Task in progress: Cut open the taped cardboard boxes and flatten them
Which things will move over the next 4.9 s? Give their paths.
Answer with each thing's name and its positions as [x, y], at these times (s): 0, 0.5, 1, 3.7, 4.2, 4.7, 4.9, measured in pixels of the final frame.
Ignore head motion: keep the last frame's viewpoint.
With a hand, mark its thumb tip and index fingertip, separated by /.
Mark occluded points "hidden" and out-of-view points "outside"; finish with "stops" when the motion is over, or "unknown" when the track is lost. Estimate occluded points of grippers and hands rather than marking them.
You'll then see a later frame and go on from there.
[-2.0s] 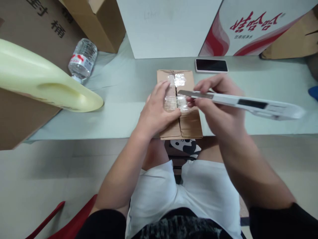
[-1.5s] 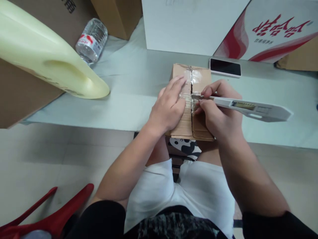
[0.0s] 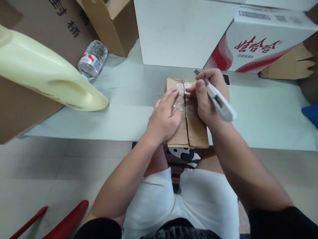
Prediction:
small taped cardboard box: [186, 114] [182, 116] [162, 107] [220, 131] [257, 95] [288, 66] [288, 66]
white utility knife: [217, 98] [255, 113] [209, 121] hidden [206, 123] stops
left hand: [176, 112]/[183, 93] [180, 119]/[174, 89] [139, 106]/[142, 110] [175, 114]/[172, 113] [179, 120]/[174, 111] [180, 120]/[176, 111] [181, 116]/[180, 112]
right hand: [196, 79]/[197, 82] [239, 101]/[242, 99] [213, 123]/[210, 115] [271, 160]/[260, 160] unknown

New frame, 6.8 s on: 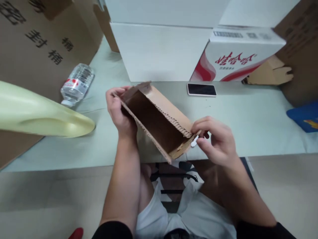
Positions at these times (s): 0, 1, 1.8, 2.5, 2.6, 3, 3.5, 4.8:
small taped cardboard box: [157, 123] [166, 116] [166, 115] [157, 91] [172, 84] [171, 113] stops
white utility knife: [195, 141] [195, 141] [195, 141] [195, 141] [195, 141] [195, 141] [198, 139] [227, 145]
left hand: [115, 97]/[123, 96] [107, 103]/[124, 107] [147, 98]/[140, 94] [128, 100]/[137, 107] [137, 100]/[147, 110] [145, 107]/[144, 104] [159, 118]/[161, 107] [162, 117]/[165, 108]
right hand: [196, 140]/[193, 139] [211, 128]/[197, 103] [193, 123]/[178, 125] [186, 124]/[173, 109] [187, 123]/[176, 108] [188, 121]/[180, 119] [200, 123]/[199, 124] [194, 124]/[195, 130]

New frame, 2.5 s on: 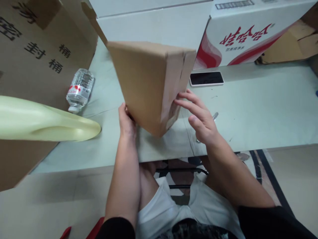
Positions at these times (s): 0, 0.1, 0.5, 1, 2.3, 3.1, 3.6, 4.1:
small taped cardboard box: [152, 86] [168, 75] [177, 107] [181, 106] [164, 113] [164, 115] [166, 116] [168, 115]
white utility knife: [214, 118] [214, 118] [214, 118] [205, 132] [230, 141] [239, 149] [250, 153] [257, 147]
left hand: [125, 100]/[136, 105] [133, 99]/[146, 107] [143, 105]/[143, 101] [158, 115]/[160, 103] [160, 114]/[164, 104] stops
right hand: [185, 120]/[171, 105] [186, 119]/[174, 102] [189, 116]/[181, 114] [205, 115]/[204, 116] [195, 119]/[196, 125] [197, 126]/[201, 138] [203, 130]/[210, 144] [224, 132]/[222, 142]

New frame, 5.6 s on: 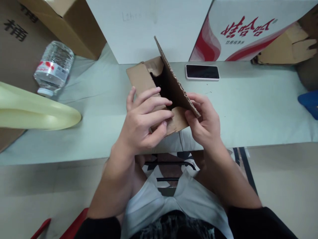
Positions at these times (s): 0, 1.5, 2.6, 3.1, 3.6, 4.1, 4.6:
small taped cardboard box: [164, 92] [165, 90] [137, 78] [165, 86] [168, 86] [168, 88] [170, 93]
left hand: [162, 121]/[173, 121] [172, 125]/[167, 121] [128, 93]/[131, 93] [120, 89]/[136, 96] [154, 110]/[147, 104] [145, 104]/[137, 95] [147, 115]/[147, 117]
right hand: [185, 112]/[183, 99] [187, 110]/[184, 98] [177, 106]/[178, 97] [185, 112]/[188, 106] [185, 112]/[195, 100] [206, 102]/[211, 102] [210, 96]/[205, 103]

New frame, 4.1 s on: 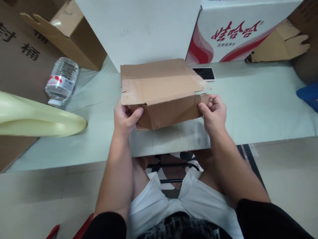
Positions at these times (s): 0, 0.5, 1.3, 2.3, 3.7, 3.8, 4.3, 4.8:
small taped cardboard box: [163, 92] [166, 96] [151, 101] [172, 122] [154, 80] [155, 81] [245, 44] outside
left hand: [143, 108]/[136, 100] [145, 117]/[146, 120] unknown
right hand: [200, 102]/[206, 102] [204, 97]/[201, 103] [210, 106]/[195, 118] [216, 106]/[195, 107] [224, 101]/[206, 100] [209, 114]/[193, 109] unknown

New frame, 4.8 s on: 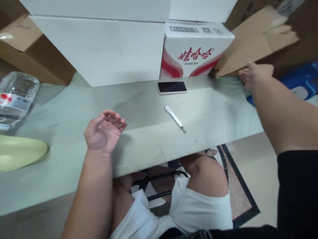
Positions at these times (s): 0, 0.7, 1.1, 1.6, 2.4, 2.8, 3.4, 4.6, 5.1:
small taped cardboard box: [256, 43] [227, 65] stops
left hand: [105, 115]/[110, 115] [71, 131]/[80, 132] [58, 138]/[71, 135] [87, 137]/[93, 135] [127, 139]/[127, 138] [125, 137]/[127, 137] [125, 137]/[127, 138] [125, 138]/[128, 139] [127, 140]/[130, 141]
right hand: [242, 63]/[247, 67] [178, 233]/[177, 234] [173, 235]/[174, 227] [170, 226]/[170, 218] outside outside/[179, 238] [168, 234]/[171, 227] unknown

